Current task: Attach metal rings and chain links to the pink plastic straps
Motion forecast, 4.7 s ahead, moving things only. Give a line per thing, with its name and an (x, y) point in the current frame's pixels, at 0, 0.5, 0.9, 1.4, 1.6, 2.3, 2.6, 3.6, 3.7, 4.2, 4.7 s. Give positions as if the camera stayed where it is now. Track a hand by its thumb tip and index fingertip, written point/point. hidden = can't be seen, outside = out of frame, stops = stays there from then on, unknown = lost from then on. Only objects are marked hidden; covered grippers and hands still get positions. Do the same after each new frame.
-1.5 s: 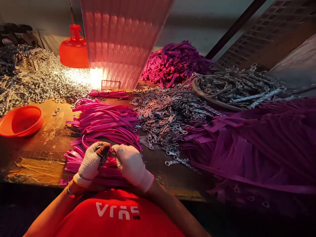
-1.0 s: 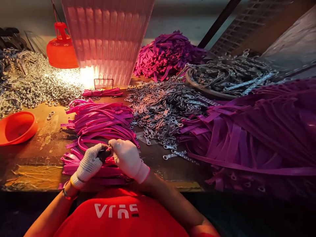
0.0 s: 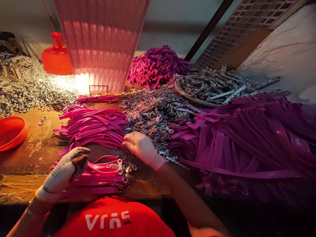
handful of metal rings: (95, 168) (95, 171) (99, 179) (99, 171) (99, 164) (93, 155) (104, 171) (100, 168) (103, 168) (106, 172) (103, 169)
pink plastic strap: hidden hidden hidden hidden hidden (105, 130) (94, 147) (111, 162) (112, 163) (115, 166) (111, 162)
metal chain link: hidden (136, 121) (106, 161) (107, 161) (107, 155) (117, 137) (114, 166) (111, 157) (113, 159) (117, 163) hidden
right hand: (122, 146)/(124, 142) (136, 125)/(134, 125) (108, 163)/(102, 154) (108, 164)/(111, 166) (109, 152)/(111, 157) (118, 138)/(117, 143) (116, 167)/(116, 174) (115, 163)/(111, 153) (114, 165)/(111, 154) (116, 166)/(113, 162) (113, 166)/(115, 163)

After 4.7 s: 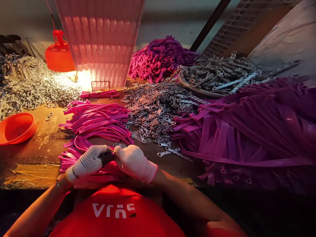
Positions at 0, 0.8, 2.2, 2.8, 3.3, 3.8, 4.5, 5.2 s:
handful of metal rings: (105, 158) hidden (115, 158) (96, 153) (80, 154) (85, 156) (101, 157) (114, 157)
pink plastic strap: (113, 153) (99, 156) hidden hidden hidden hidden hidden hidden
pink plastic strap: hidden hidden hidden hidden (82, 133) (101, 136) (111, 160) (126, 138)
metal chain link: hidden (138, 132) (119, 150) (98, 142) (88, 136) (88, 152) (106, 152) (118, 151)
right hand: (115, 155)/(117, 153) (139, 134)/(138, 135) (126, 150)/(124, 155) (103, 145)/(105, 149) (93, 137)/(94, 137) (99, 153)/(95, 154) (120, 150)/(117, 148) (124, 159)/(126, 157)

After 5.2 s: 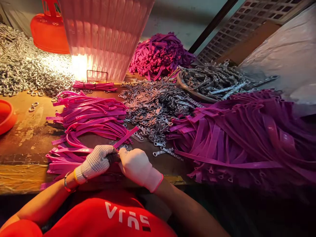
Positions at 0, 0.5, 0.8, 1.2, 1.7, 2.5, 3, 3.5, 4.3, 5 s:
handful of metal rings: (112, 158) (100, 152) (93, 149) (100, 152) (101, 155) (110, 158) (115, 170) (124, 187) (125, 210) (126, 221)
pink plastic strap: (125, 138) (97, 152) (105, 152) hidden hidden hidden hidden hidden hidden hidden
metal chain link: (118, 152) (125, 152) (122, 150) hidden hidden hidden hidden hidden hidden hidden
metal chain link: hidden hidden hidden (147, 133) (138, 141) (138, 148) (134, 159) hidden hidden hidden
right hand: (122, 159)/(123, 158) (124, 154)/(131, 151) (147, 132)/(148, 132) (149, 131)/(147, 130) (138, 137)/(138, 136) (143, 154)/(139, 149) (141, 164)/(135, 154) (161, 189)/(164, 185) (129, 197)/(131, 196) outside

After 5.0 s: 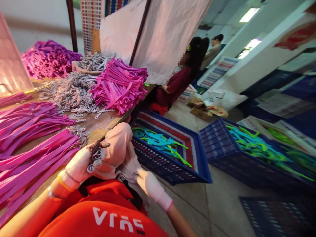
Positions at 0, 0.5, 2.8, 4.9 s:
pink plastic strap: hidden hidden (63, 125) (47, 144)
left hand: (101, 142)/(108, 144) (103, 141)/(104, 146) (57, 115)/(59, 118) (21, 153)/(26, 148)
right hand: (137, 176)/(135, 179) (103, 149)/(95, 143) (57, 137)/(54, 137) (69, 137)/(74, 134)

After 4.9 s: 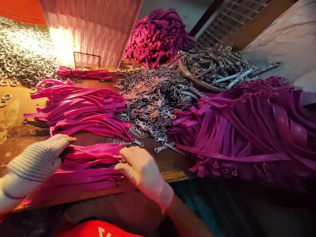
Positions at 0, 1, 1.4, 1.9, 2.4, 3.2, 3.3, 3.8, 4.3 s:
handful of metal rings: hidden hidden (85, 214) (92, 210) (99, 197) (93, 182) (92, 181) (89, 172) (75, 174)
pink plastic strap: hidden hidden hidden hidden hidden (92, 128) (91, 129) (111, 143) (97, 185)
metal chain link: hidden (101, 188) (112, 185) (109, 193) (112, 184) (112, 127) (111, 127) (116, 142) (101, 223)
right hand: (118, 159)/(124, 155) (105, 189)/(96, 181) (116, 183)/(111, 174) (111, 193)/(107, 189) (113, 188)/(114, 181) (113, 128)/(115, 131) (112, 127)/(114, 129) (117, 144)/(121, 155) (103, 225)/outside

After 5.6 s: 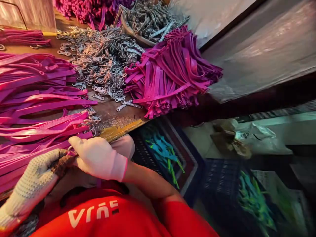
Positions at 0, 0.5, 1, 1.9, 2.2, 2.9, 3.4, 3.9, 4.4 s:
handful of metal rings: (55, 165) hidden hidden (49, 153) (45, 166) hidden hidden hidden hidden
pink plastic strap: (72, 154) (78, 169) (57, 126) hidden hidden hidden hidden hidden hidden
pink plastic strap: hidden hidden hidden hidden hidden hidden hidden (14, 137) outside
metal chain link: (71, 151) (80, 133) (88, 117) hidden hidden hidden hidden hidden hidden
metal chain link: hidden hidden hidden (53, 143) (57, 150) (55, 167) (40, 148) (44, 147) (29, 143)
right hand: (72, 155)/(73, 146) (82, 168)/(88, 164) (87, 113)/(92, 110) (60, 145)/(47, 138) (61, 149)/(54, 148) (56, 168)/(71, 172) (41, 150)/(47, 147) (47, 146)/(49, 145) (28, 145)/(18, 152)

